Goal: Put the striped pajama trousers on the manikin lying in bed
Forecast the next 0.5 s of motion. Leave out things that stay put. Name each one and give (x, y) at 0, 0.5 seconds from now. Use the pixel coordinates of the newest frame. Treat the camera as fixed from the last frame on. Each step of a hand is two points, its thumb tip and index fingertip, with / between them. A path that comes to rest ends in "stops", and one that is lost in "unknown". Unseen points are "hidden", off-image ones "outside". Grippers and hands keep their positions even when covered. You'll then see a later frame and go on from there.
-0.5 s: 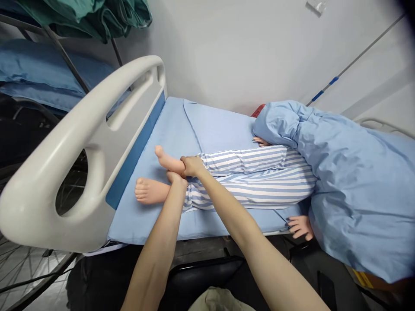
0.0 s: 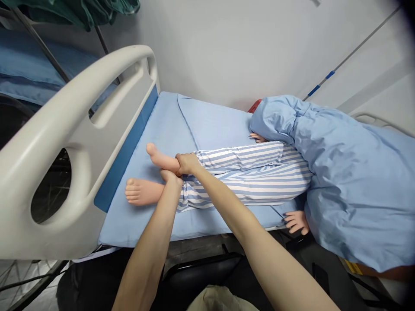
manikin's right leg in striped pajamas: (219, 161) (217, 137)
left hand: (126, 185)/(133, 187) (158, 170)/(167, 168)
right hand: (174, 175)/(178, 165) (194, 129)/(194, 117)

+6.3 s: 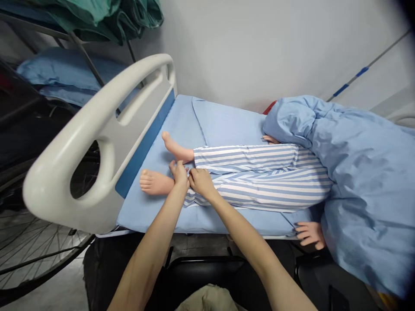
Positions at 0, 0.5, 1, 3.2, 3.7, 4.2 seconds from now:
manikin's left leg in striped pajamas: (230, 190) (230, 190) (221, 196) (314, 157) (339, 134) (243, 196)
left hand: (182, 160)/(179, 157) (154, 208)/(153, 206) (161, 207)/(163, 203) (162, 195)/(179, 188) (158, 193)/(177, 186) (156, 195)/(173, 188)
right hand: (190, 176)/(190, 176) (185, 178)/(188, 179) (165, 199)/(170, 181) (323, 49)/(273, 102) unknown

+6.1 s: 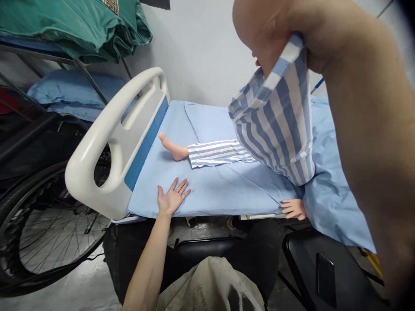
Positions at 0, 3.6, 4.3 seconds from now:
manikin's left leg in striped pajamas: hidden (229, 167) (223, 181)
left hand: (159, 184)/(178, 178) (163, 184)/(179, 179) (168, 184)/(177, 177)

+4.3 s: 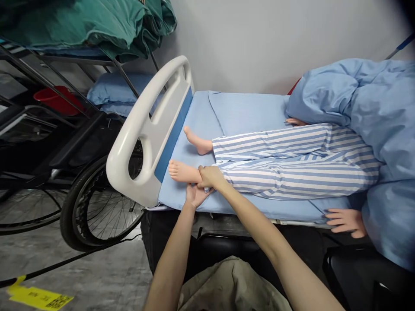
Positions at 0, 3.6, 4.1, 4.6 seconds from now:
right hand: (200, 186)/(201, 175) (193, 170)/(195, 157) (200, 182)/(202, 167) (198, 182)/(202, 170)

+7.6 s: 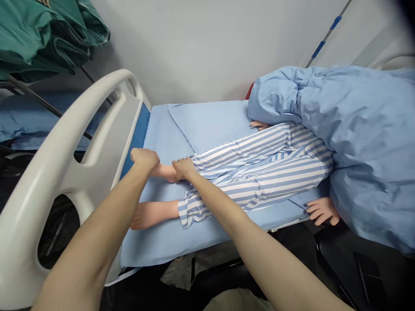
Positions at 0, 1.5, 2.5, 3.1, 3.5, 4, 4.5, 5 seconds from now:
left hand: (161, 161)/(152, 163) (150, 161)/(146, 162) unknown
right hand: (176, 181)/(175, 167) (175, 182)/(176, 167) (173, 221)/(175, 201) (172, 219)/(175, 201) stops

